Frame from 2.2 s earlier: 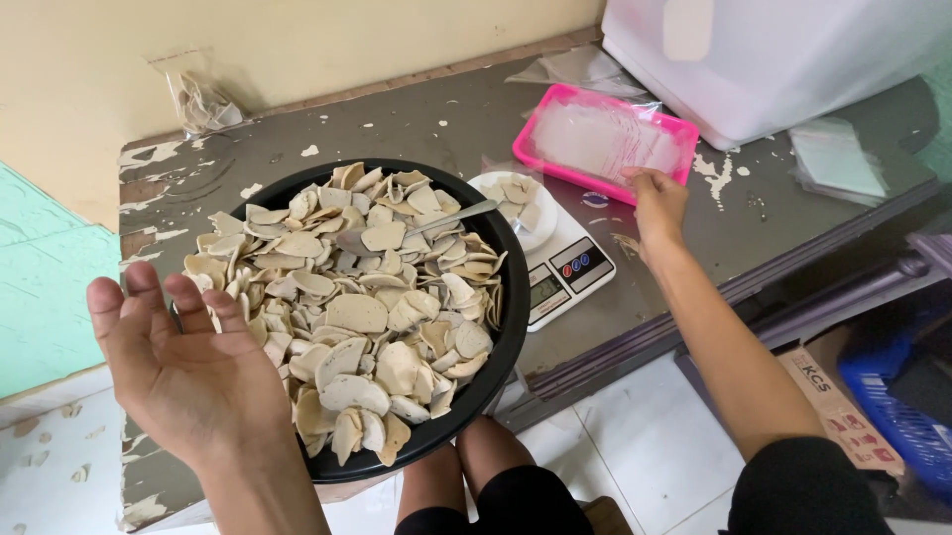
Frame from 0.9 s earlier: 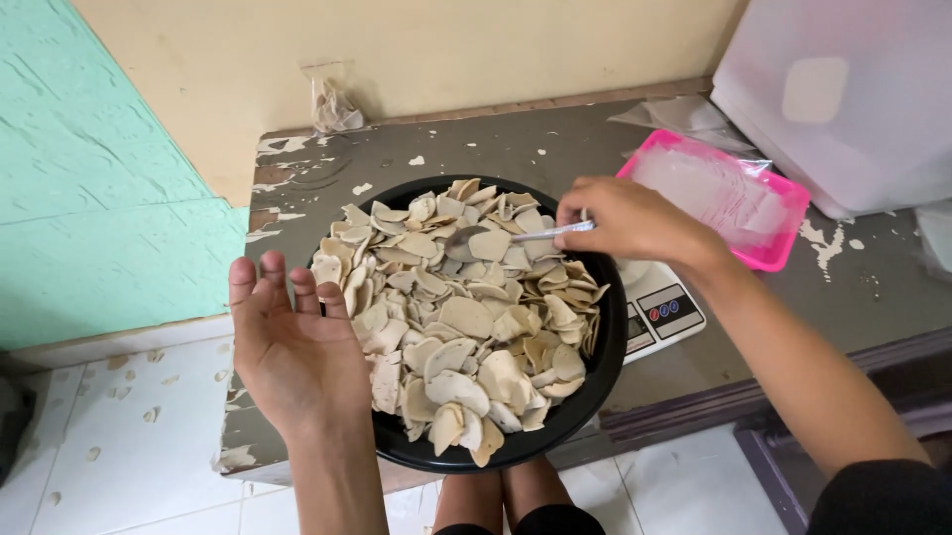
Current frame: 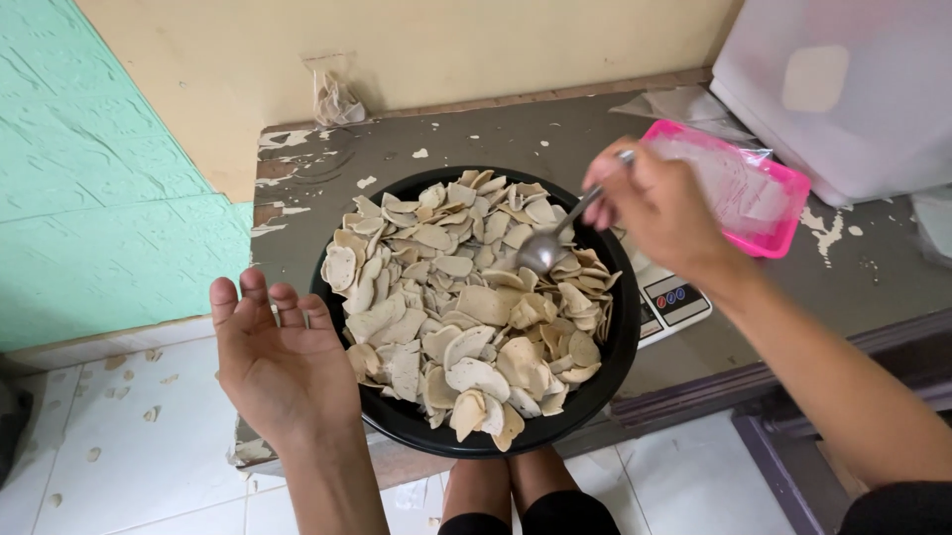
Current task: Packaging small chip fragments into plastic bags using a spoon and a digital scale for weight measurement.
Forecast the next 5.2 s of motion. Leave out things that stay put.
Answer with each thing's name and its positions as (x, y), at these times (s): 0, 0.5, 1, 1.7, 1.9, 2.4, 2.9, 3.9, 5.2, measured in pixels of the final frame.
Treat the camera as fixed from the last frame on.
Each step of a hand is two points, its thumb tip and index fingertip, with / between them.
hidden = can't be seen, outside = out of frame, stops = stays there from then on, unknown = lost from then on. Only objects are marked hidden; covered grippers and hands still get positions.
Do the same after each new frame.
metal spoon: (573, 213) (540, 241) (548, 233) (671, 143) (695, 146) (672, 162) (654, 163) (689, 130) (718, 107)
left hand: (253, 301)/(223, 292) (273, 297)/(248, 287) (259, 303)/(231, 290) (520, 110)/(530, 92) (596, 144)/(606, 130) (625, 191)/(610, 176) (624, 190)/(619, 177) (620, 189)/(612, 185) (582, 140)/(582, 139)
right hand: (599, 164)/(587, 189) (570, 204)/(553, 220) (580, 200)/(563, 217) (729, 115)/(700, 129) (738, 129)/(718, 135) (700, 140)/(684, 154) (671, 133)/(661, 150) (726, 90)/(703, 115) (784, 72)/(752, 92)

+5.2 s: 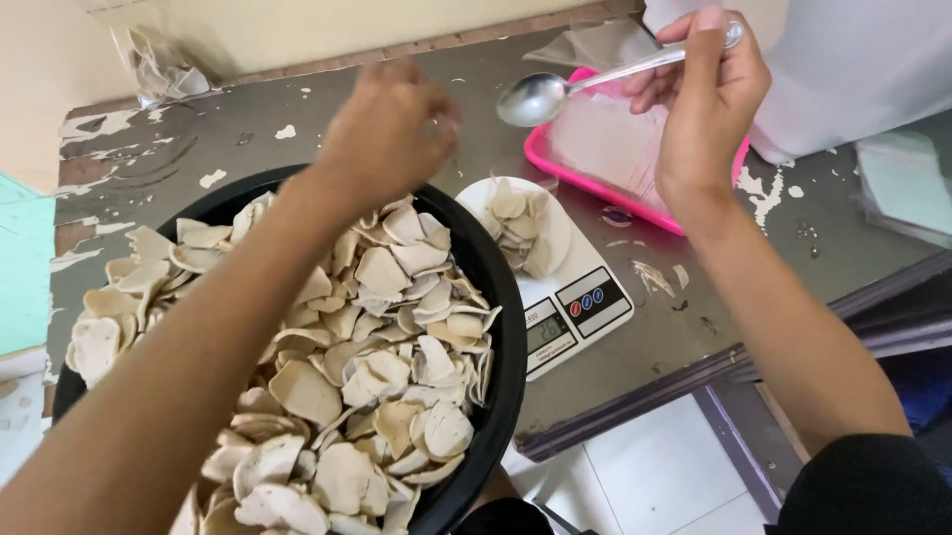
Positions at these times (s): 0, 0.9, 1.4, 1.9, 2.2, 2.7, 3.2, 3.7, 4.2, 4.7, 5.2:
metal spoon: (617, 71) (439, 197) (469, 210) (484, 177) (578, 109) (566, 136) (556, 136) (597, 79) (423, 257) (412, 263) (412, 263)
left hand: (447, 124)/(451, 120) (255, 153)/(286, 159) (269, 185)/(301, 179) (268, 179)/(299, 173) (260, 159)/(290, 140) (297, 168)/(329, 146) (299, 172)/(332, 151) (271, 168)/(310, 156) (237, 185)/(286, 174) (254, 193)/(297, 183) (263, 196)/(310, 185)
right hand: (702, 17)/(662, 46) (423, 161)/(425, 186) (474, 158)/(455, 198) (526, 112)/(504, 142) (635, 56)/(610, 80) (591, 81)/(575, 106) (575, 67)/(562, 102) (660, 16)/(632, 47) (426, 189)/(428, 190) (563, 153)/(564, 166) (538, 157)/(534, 182)

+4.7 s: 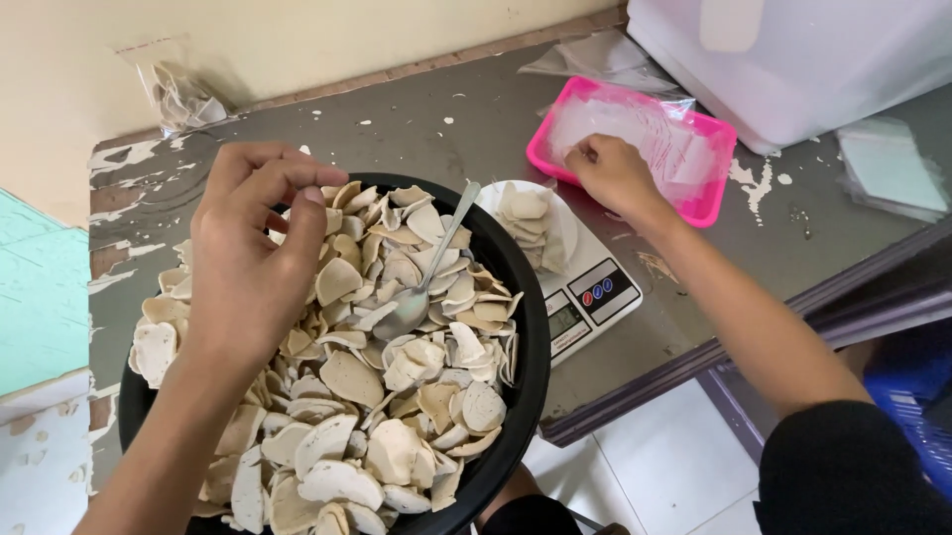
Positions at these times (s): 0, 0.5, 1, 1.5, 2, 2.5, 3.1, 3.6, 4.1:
clear plastic bag of chips: (528, 224) (528, 224) (533, 222) (537, 199) (565, 141) (331, 221) (223, 283) (312, 284) (268, 277)
left hand: (307, 194)/(343, 184) (314, 197)/(354, 186) (316, 197)/(359, 187) (341, 191)/(377, 183) (416, 189)/(430, 157) (418, 287)/(357, 167) (294, 331)/(264, 238) (382, 335)/(346, 257) (262, 334)/(273, 272)
right hand: (568, 152)/(569, 165) (544, 158)/(542, 182) (543, 177)/(555, 189) (550, 146)/(552, 154) (617, 82)/(613, 84) (480, 11)/(401, 37) (293, 205)/(276, 182) (365, 209)/(331, 194) (349, 201)/(357, 191)

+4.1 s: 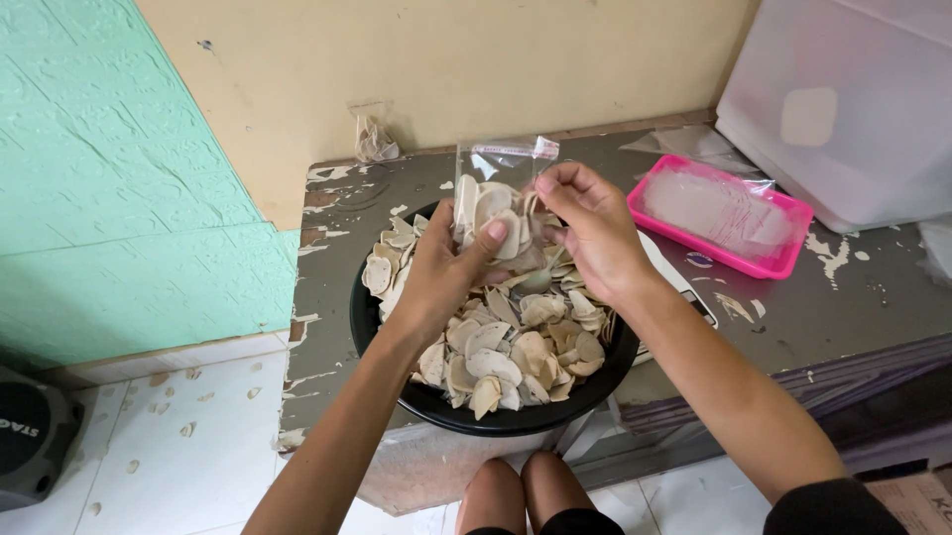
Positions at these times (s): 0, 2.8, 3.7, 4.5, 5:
clear plastic bag of chips: (500, 208) (410, 133) stops
clear plastic bag: hidden (683, 188) (660, 161) (565, 169) (517, 212)
left hand: (513, 220)/(494, 212) (261, 126)/(251, 188) (573, 144)/(548, 151) (509, 178)/(477, 203) (467, 198)/(472, 171)
right hand: (542, 180)/(542, 179) (704, 207)/(702, 193) (684, 148)/(654, 154) (575, 203)/(582, 199) (595, 243)/(589, 187)

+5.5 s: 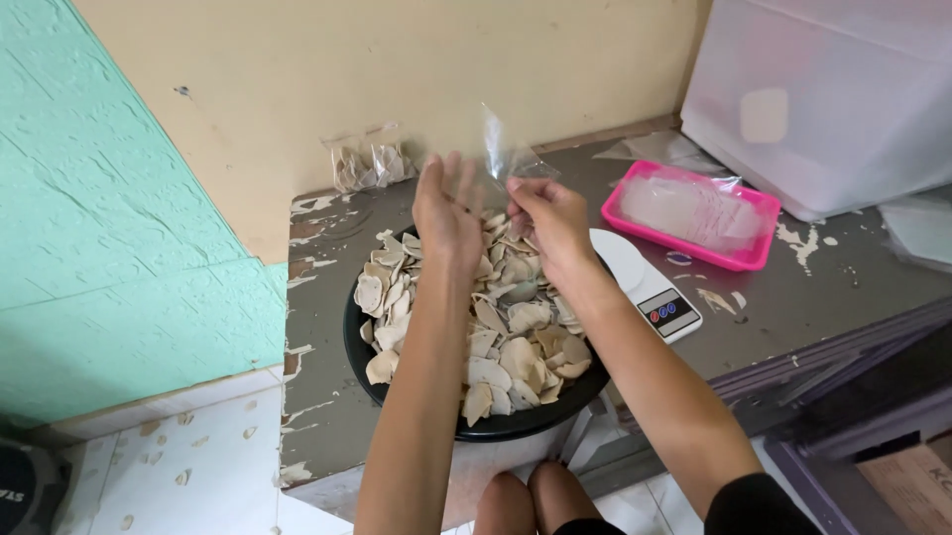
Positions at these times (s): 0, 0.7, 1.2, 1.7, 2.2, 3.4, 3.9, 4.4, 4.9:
metal spoon: (534, 272) (534, 272) (534, 272) (534, 272) (534, 272) (534, 272) (564, 234) (633, 292) (609, 292)
clear plastic bag: (483, 160) (466, 178) (463, 201) (477, 220) (489, 261) (413, 271) (410, 263) (424, 266) (441, 264)
left hand: (436, 165)/(433, 156) (439, 175)/(430, 150) (448, 197)/(439, 162) (461, 220)/(459, 185) (445, 251)/(438, 220) (355, 253)/(378, 237) (351, 245)/(373, 235) (368, 244)/(394, 238) (384, 241)/(399, 241)
right hand: (508, 182)/(511, 189) (504, 197)/(555, 147) (499, 204)/(499, 207) (527, 228)/(492, 205) (525, 256)/(494, 246) (569, 230)/(568, 206) (592, 185)/(576, 204) (668, 233)/(650, 271) (662, 252)/(640, 276)

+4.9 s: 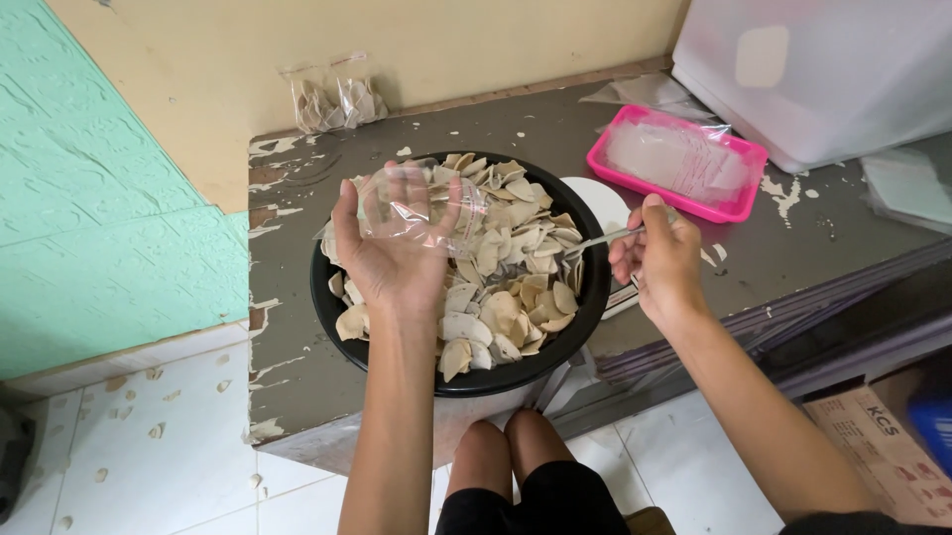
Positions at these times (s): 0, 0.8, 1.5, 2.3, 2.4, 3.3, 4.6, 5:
metal spoon: (598, 241) (501, 174) (557, 229) (578, 204) (572, 226) (570, 202) (600, 225) (583, 210)
clear plastic bag: (419, 208) (419, 202) (389, 214) (377, 215) (381, 215) (390, 215) (425, 216) (423, 214)
left hand: (353, 180)/(371, 181) (356, 181)/(395, 166) (329, 197)/(359, 198) (313, 198)/(352, 184) (321, 199)/(356, 186) (331, 195)/(357, 192) (364, 192)/(378, 194) (358, 191)/(375, 191)
right hand: (655, 198)/(632, 223) (558, 100)/(538, 141) (605, 170)/(576, 212) (648, 139)/(610, 179) (625, 155)/(593, 202) (641, 143)/(606, 180) (664, 172)/(622, 212) (654, 157)/(611, 192)

